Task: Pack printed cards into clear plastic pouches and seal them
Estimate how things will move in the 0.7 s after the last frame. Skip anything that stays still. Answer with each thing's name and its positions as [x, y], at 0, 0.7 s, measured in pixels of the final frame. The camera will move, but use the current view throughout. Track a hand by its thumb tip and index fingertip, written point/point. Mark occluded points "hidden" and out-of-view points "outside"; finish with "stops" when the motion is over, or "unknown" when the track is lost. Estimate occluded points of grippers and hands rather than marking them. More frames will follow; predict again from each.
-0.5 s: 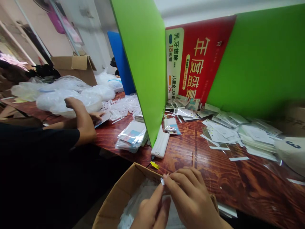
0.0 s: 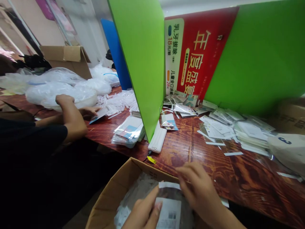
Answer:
clear pouch with printed card: [167, 206] [169, 215]
right hand: [179, 172]/[174, 171] [175, 177]/[169, 181]

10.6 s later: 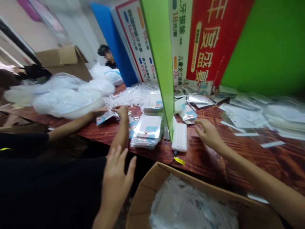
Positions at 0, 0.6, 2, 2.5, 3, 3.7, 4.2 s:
clear pouch with blue and white card: [188, 114] [185, 113] [206, 126] [196, 117] stops
clear pouch with printed card: [180, 105] [180, 105] [180, 105] [180, 105] [180, 104] [208, 166] [242, 193]
open cardboard box of pouches: [191, 207] [191, 207] [191, 207] [181, 175] [165, 170] [183, 196] [183, 196]
left hand: [134, 166]/[131, 149] [120, 163]/[114, 150] unknown
right hand: [195, 123]/[192, 121] [190, 118]/[186, 116] [203, 126]/[203, 126] [189, 111]/[192, 109] [181, 103]/[183, 104] [241, 207]/[229, 192] unknown

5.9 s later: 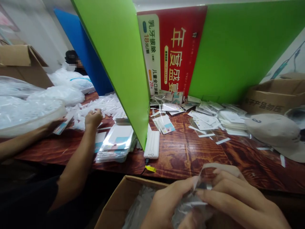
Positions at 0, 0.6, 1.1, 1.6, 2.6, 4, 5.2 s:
clear pouch with printed card: [193, 204] [191, 203] [184, 212] [178, 210] [176, 210] [194, 212] hidden
white adhesive backing strip: [217, 167] [190, 162] [178, 169] [202, 163] hidden hidden hidden
open cardboard box of pouches: [141, 207] [141, 207] [141, 207] [141, 207] [141, 207] [141, 207] [204, 216]
left hand: [199, 214]/[200, 173] [183, 175]/[185, 168] [184, 183]/[189, 177] [177, 179]/[180, 171] [164, 170]/[165, 166] [189, 210]/[184, 174] [194, 204]/[191, 206]
right hand: [215, 209]/[198, 200] [190, 177]/[182, 179] [181, 176]/[177, 173] [209, 151]/[209, 156] [188, 172]/[186, 169] [193, 184]/[180, 163] [244, 222]/[231, 198]

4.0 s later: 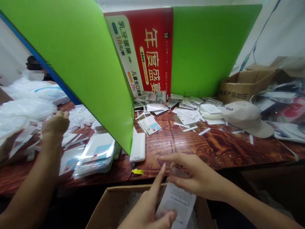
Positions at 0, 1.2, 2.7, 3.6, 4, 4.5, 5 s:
clear pouch with printed card: hidden hidden [200, 98] [207, 149] [204, 153] [224, 171] [214, 188]
open cardboard box of pouches: [150, 211] [187, 205] hidden [210, 190] stops
left hand: [171, 203]/[167, 170] [180, 196]/[178, 199] [192, 146]/[188, 132] [196, 153]/[201, 139] [199, 158]/[207, 144] [217, 163]/[216, 150] [206, 170]/[202, 157]
right hand: [171, 178]/[159, 161] [221, 200]/[211, 182] [201, 99]/[199, 96] [222, 176]/[208, 160] [222, 170]/[207, 161] [227, 161]/[220, 161] [207, 156]/[200, 155]

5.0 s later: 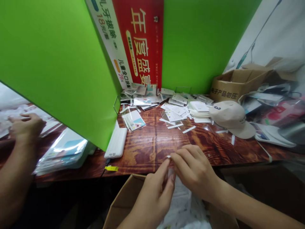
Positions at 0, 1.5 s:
clear pouch with printed card: [177, 194] [156, 224]
left hand: [174, 174]/[175, 159] [147, 199]/[143, 201]
right hand: [176, 160]/[170, 158] [175, 194]/[168, 193]

